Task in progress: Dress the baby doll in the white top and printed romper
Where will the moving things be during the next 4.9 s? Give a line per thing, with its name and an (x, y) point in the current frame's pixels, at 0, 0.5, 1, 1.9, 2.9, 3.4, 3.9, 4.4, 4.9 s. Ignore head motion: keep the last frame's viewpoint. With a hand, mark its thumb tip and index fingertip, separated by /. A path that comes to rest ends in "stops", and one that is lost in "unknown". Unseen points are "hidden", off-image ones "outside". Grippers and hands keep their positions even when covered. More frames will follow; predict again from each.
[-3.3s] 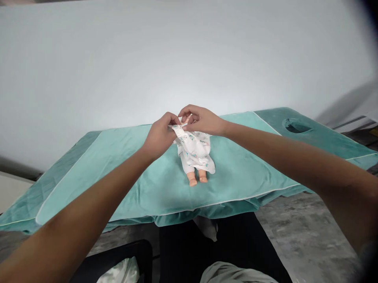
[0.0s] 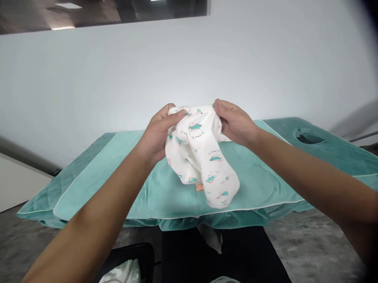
white printed baby pants: (200, 148) (194, 155) (202, 151) (188, 165) (198, 162) (198, 190) (198, 192) (204, 183) (204, 172)
left hand: (187, 112)/(180, 120) (188, 117)/(186, 118) (198, 130)/(197, 125) (192, 136)/(196, 136) (200, 162)/(204, 153) (211, 174)/(211, 173) unknown
right hand: (216, 100)/(215, 118) (194, 139)/(198, 139) (197, 117)/(194, 125) (195, 161)/(187, 160) (208, 153)/(198, 149) (211, 175)/(210, 175) (213, 175)/(210, 177) (218, 162)/(214, 162) (219, 150)/(217, 153)

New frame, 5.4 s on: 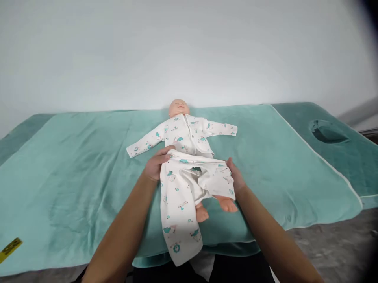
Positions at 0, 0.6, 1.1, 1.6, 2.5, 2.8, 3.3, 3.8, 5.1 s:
white printed baby pants: (188, 187) (179, 197) (190, 195) (192, 189) (190, 181) (187, 179) (189, 180) (186, 185) (188, 216)
left hand: (169, 157)/(170, 159) (174, 157)/(176, 157) (183, 185)/(190, 172) (186, 183)/(192, 170) (174, 164)/(182, 161) (168, 165)/(183, 161) (178, 174)/(185, 160) (173, 182)/(174, 168) (175, 223)/(175, 218)
right hand: (226, 158)/(212, 166) (175, 175)/(181, 172) (198, 163)/(194, 164) (191, 169)/(187, 166) (176, 187)/(178, 175) (183, 166)/(181, 163) (189, 171)/(184, 166) (179, 196)/(175, 182) (189, 218)/(199, 209)

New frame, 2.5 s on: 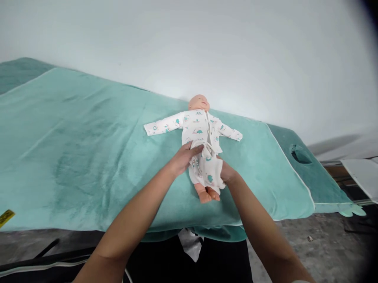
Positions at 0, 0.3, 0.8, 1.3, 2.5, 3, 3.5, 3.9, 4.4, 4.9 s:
white printed baby pants: (207, 167) (204, 164) (206, 165) (205, 168) (201, 194) (205, 177) (205, 177) (205, 183) (213, 180) (204, 179)
left hand: (204, 147)/(206, 147) (203, 146)/(208, 147) (205, 156)/(208, 147) (203, 161)/(201, 151) (199, 195)/(193, 194) (200, 153)/(197, 143) (166, 142)/(164, 141) (197, 167)/(192, 166) (219, 158)/(214, 157) (194, 167)/(192, 164)
right hand: (202, 167)/(198, 159) (209, 151)/(202, 149) (216, 155)/(206, 152) (207, 173)/(198, 163) (209, 194)/(213, 189) (214, 154)/(217, 147) (241, 148)/(240, 147) (217, 180)/(217, 177) (220, 157)/(217, 161) (222, 167)/(217, 163)

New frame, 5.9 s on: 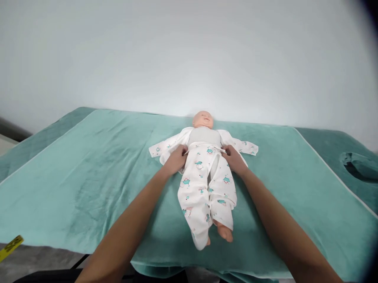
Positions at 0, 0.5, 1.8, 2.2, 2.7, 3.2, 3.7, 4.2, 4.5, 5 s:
white printed baby pants: (206, 182) (205, 183) (205, 179) (205, 181) (201, 181) (200, 178) (197, 180) (201, 182) (202, 194) (199, 187)
baby doll: (204, 159) (204, 159) (204, 157) (204, 159) (202, 160) (200, 157) (202, 168) stops
left hand: (190, 154)/(188, 152) (187, 155)/(190, 150) (190, 155)/(189, 151) (191, 154)/(188, 151) (188, 152)/(187, 149) (186, 144)/(187, 141) (180, 166)/(181, 164) (205, 233)/(214, 229) (197, 272)/(208, 282) (182, 169)/(185, 160)
right hand: (220, 154)/(221, 151) (219, 150)/(216, 147) (221, 153)/(225, 154) (223, 155)/(227, 153) (221, 154)/(223, 150) (221, 147)/(224, 150) (221, 175)/(223, 176) (225, 240)/(224, 244) (228, 269)/(224, 275) (220, 171)/(215, 166)

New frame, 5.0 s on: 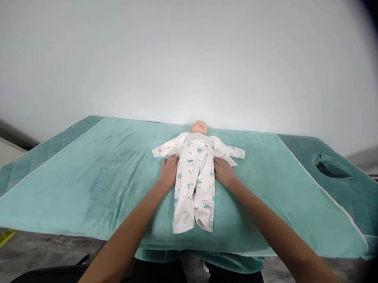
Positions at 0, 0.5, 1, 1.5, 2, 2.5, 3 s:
white printed baby pants: (195, 181) (196, 184) (197, 202) stops
white printed baby top: (198, 148) (198, 148) (198, 148) (199, 154) (200, 154) (199, 160) (199, 161)
left hand: (180, 166)/(183, 160) (188, 170)/(190, 166) (177, 181)/(178, 183) (174, 149)/(173, 150) (197, 163)/(198, 166) (199, 136)/(199, 139) (201, 135)/(202, 137)
right hand: (213, 168)/(208, 164) (216, 180)/(209, 182) (224, 186)/(215, 185) (229, 157)/(229, 157) (210, 167)/(208, 169) (202, 140)/(203, 142) (204, 136)/(203, 137)

